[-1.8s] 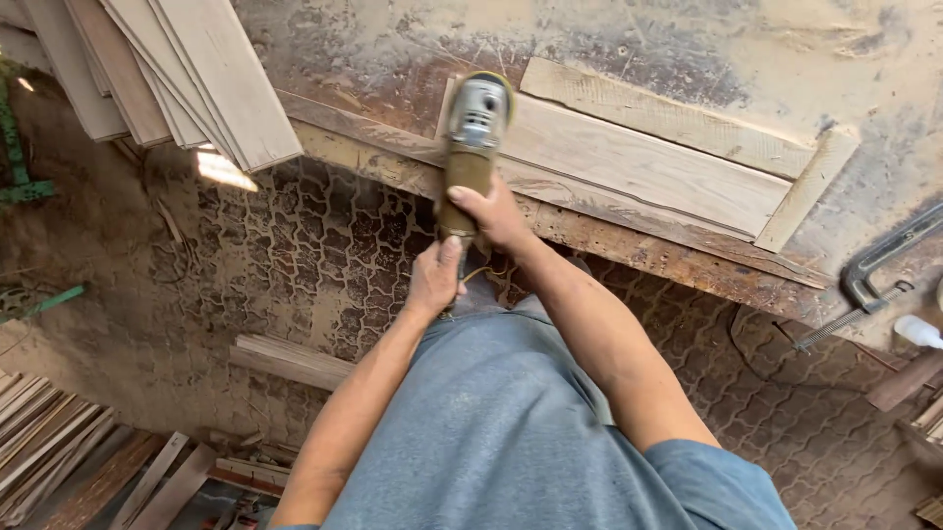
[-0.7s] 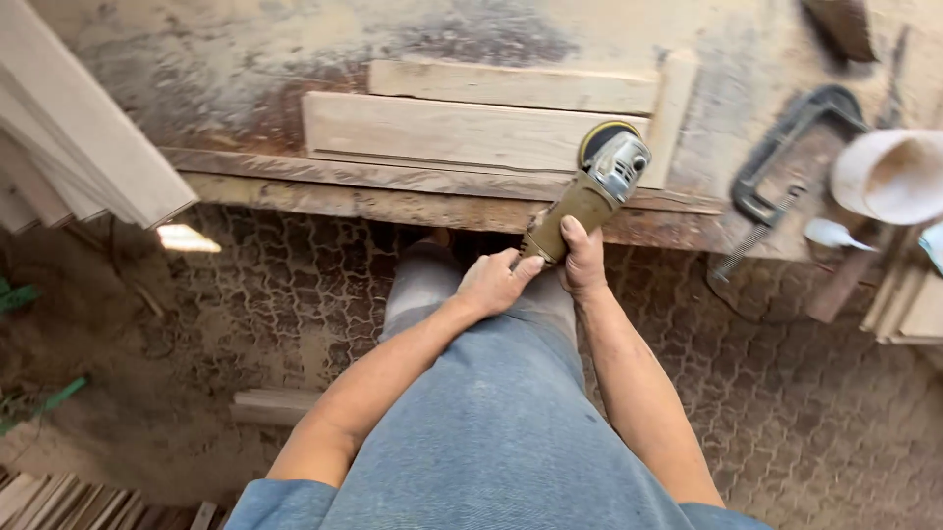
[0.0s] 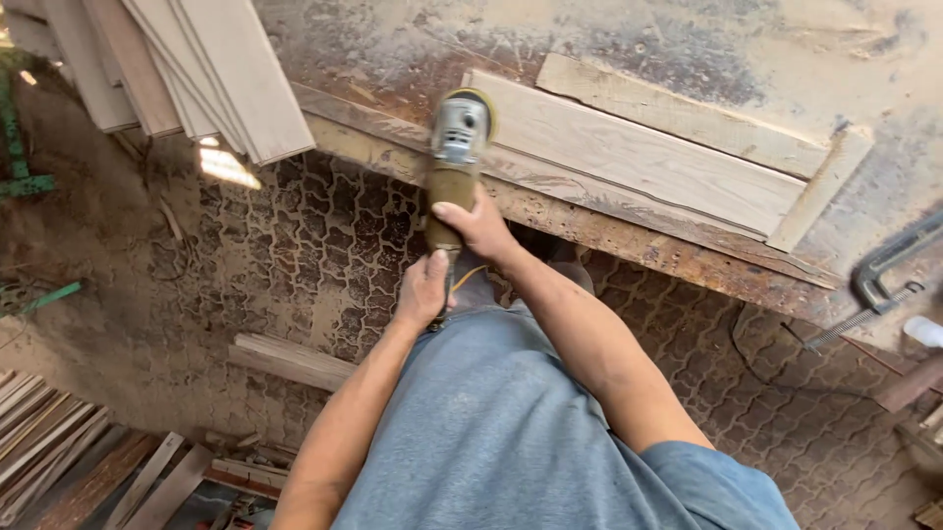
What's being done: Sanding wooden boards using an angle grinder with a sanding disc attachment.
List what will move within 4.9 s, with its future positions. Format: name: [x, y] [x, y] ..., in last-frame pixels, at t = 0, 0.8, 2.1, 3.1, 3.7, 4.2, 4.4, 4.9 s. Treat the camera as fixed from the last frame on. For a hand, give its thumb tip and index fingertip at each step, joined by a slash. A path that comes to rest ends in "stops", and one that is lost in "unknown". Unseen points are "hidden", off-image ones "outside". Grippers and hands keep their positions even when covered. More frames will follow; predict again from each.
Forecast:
olive angle grinder with yellow sanding disc: [452, 180] [700, 242] [482, 201] [708, 220] [534, 188] [370, 234] [364, 249] [376, 288]
wide pale wooden boards: [631, 156] [631, 156] [631, 156] [631, 156] [631, 156] [631, 156] [618, 127] [587, 98]
left hand: [443, 250]/[453, 282] [649, 292]/[615, 304] [458, 280]/[446, 300] [644, 280]/[616, 294] [520, 265]/[517, 261] [401, 257]/[369, 224] [391, 264]/[364, 237] [407, 295]/[368, 274]
right hand: [427, 212]/[437, 188] [672, 249]/[675, 231] [446, 235]/[450, 218] [680, 233]/[686, 212] [514, 227]/[523, 199] [614, 156]/[642, 114] [642, 153]/[686, 109] [633, 152]/[687, 154]

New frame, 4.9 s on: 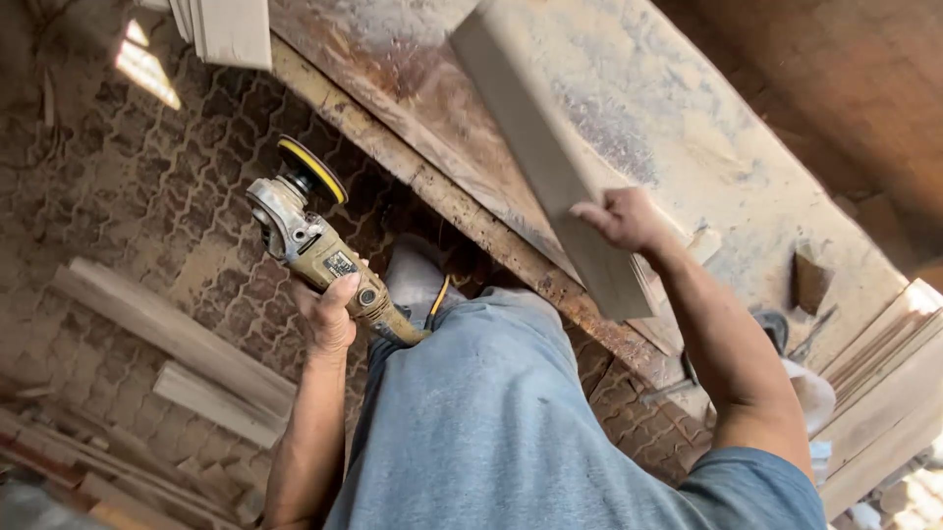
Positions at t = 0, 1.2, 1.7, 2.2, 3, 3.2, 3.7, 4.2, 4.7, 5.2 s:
olive angle grinder with yellow sanding disc: [332, 265] [361, 319] [368, 324] [397, 294] [389, 255] [391, 247] [391, 246] [393, 245] [395, 246] [384, 244]
wide pale wooden boards: [548, 159] [569, 157] [569, 157] [569, 157] [533, 133] [530, 134] [536, 134] stops
left hand: [362, 278]/[326, 250] [379, 309]/[356, 319] [367, 337]/[375, 312] [417, 276]/[379, 286] [379, 264]/[415, 258] [382, 255]/[416, 250] [382, 254]/[414, 248] [383, 253]/[414, 245] [385, 253]/[416, 246] [402, 256]/[384, 231]
right hand: [571, 212]/[609, 225] [435, 362]/[441, 345] [497, 276]/[500, 240] [468, 348]/[466, 311] [479, 211]/[475, 139] [484, 207]/[470, 141] stops

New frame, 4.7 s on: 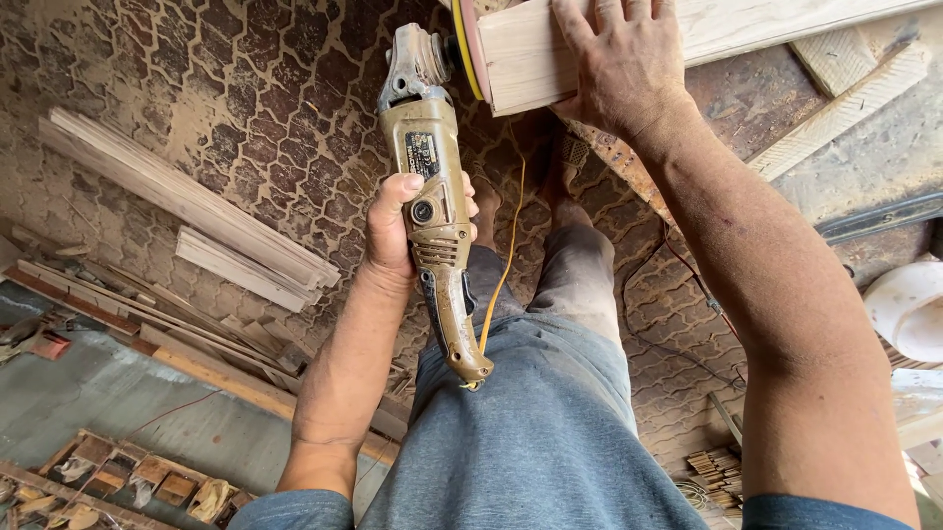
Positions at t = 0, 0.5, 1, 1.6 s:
wide pale wooden boards: [719, 22] [717, 27] [704, 21] [700, 23]
left hand: [411, 182]/[456, 169] [437, 195]/[411, 141] [444, 197]/[415, 166] [444, 198]/[414, 175]

